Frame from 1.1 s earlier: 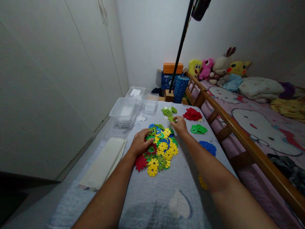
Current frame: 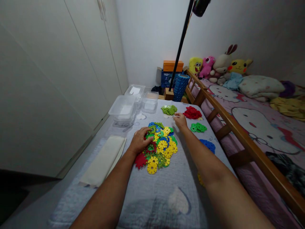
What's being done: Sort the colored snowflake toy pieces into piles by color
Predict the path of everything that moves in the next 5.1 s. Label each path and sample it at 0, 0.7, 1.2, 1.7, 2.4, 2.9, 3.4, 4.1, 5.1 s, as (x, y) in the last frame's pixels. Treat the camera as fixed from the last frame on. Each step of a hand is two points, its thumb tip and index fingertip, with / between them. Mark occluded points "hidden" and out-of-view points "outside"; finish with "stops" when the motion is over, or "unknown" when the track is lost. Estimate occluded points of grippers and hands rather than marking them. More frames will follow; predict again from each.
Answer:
lime green snowflake piece: (161, 162) (161, 162) (165, 149) (170, 141) (171, 113) (171, 112) (172, 113) hidden hidden
right hand: (175, 118)/(174, 115) (163, 167)/(158, 152) (166, 155)/(164, 143) (172, 147)/(170, 138) (169, 116)/(173, 113) (171, 111)/(173, 109) (172, 118)/(172, 116) (160, 132)/(158, 127) (159, 131)/(153, 125)

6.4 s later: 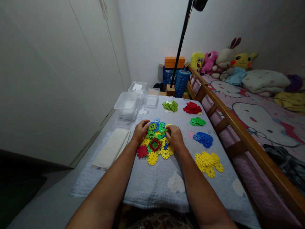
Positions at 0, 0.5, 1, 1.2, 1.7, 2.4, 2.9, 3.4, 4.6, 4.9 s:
green snowflake piece: hidden hidden (175, 129) (174, 130) (186, 123) (197, 120) (195, 120) hidden hidden hidden
left hand: (150, 123)/(150, 122) (149, 122)/(154, 123) (156, 128)/(156, 124) (156, 129)/(156, 124) (152, 126)/(152, 123) (152, 126)/(151, 125) stops
right hand: (167, 132)/(164, 130) (158, 133)/(155, 132) (177, 131)/(173, 125) (177, 131)/(173, 126) (186, 124)/(184, 125) (198, 121)/(197, 120) (196, 120)/(195, 120) (170, 140)/(169, 135) (166, 145)/(168, 139) (166, 144)/(168, 141)

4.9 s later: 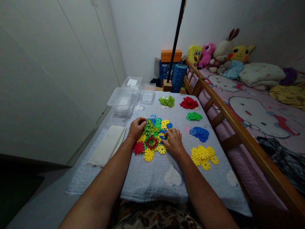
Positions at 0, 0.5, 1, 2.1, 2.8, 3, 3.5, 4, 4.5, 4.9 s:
yellow snowflake piece: hidden hidden (170, 145) (212, 159) hidden hidden hidden hidden hidden hidden
yellow snowflake piece: hidden hidden hidden (171, 143) (171, 143) (171, 143) (171, 143) (193, 146) (191, 149) hidden
left hand: (147, 122)/(147, 122) (147, 123)/(147, 122) (147, 123)/(147, 122) (146, 137)/(144, 131) stops
right hand: (163, 140)/(164, 136) (163, 140)/(164, 136) (170, 146)/(172, 142) (212, 158)/(213, 158) (191, 147)/(190, 146) (175, 144)/(174, 141) (171, 145)/(169, 141) (195, 145)/(192, 142) (192, 144)/(189, 142) (174, 142)/(174, 136)

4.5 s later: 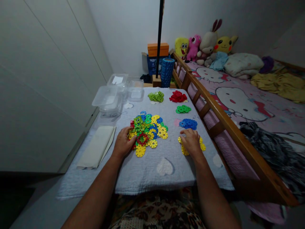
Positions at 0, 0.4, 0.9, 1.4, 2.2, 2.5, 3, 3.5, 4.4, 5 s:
yellow snowflake piece: hidden (165, 133) (166, 136) (182, 140) hidden hidden hidden hidden hidden hidden
right hand: (181, 136)/(179, 134) (164, 135)/(165, 130) (168, 136)/(166, 134) (186, 138)/(185, 138) (174, 133)/(172, 132) (164, 131)/(164, 127) (165, 131)/(165, 131) (166, 129)/(163, 127) unknown

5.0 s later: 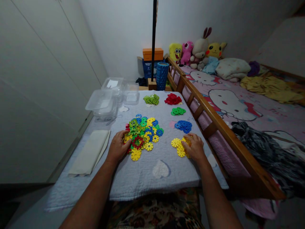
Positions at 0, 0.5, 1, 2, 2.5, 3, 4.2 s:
blue snowflake piece: (160, 132) (160, 132) (160, 132) (160, 132) (160, 132) (174, 124) (174, 122)
right hand: (184, 141)/(183, 137) (185, 138)/(185, 135) (177, 129)/(182, 118) (176, 124)/(175, 118) (160, 135)/(157, 131) (174, 126)/(175, 125) (161, 133)/(160, 130)

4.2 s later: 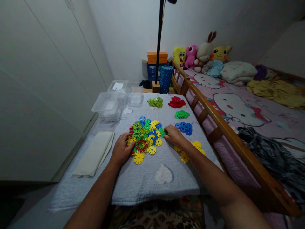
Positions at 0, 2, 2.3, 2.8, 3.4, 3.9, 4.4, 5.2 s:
green snowflake piece: (163, 132) (184, 113) (185, 114) hidden hidden hidden hidden hidden
blue snowflake piece: (159, 126) (159, 126) (159, 126) (159, 126) (188, 123) (190, 126) (189, 127) hidden
right hand: (165, 136)/(164, 133) (184, 113)/(184, 112) (163, 124)/(162, 123) (160, 127)/(162, 125) (187, 121)/(189, 121) (190, 126)/(192, 126) (189, 123)/(189, 123) (160, 135)/(160, 133)

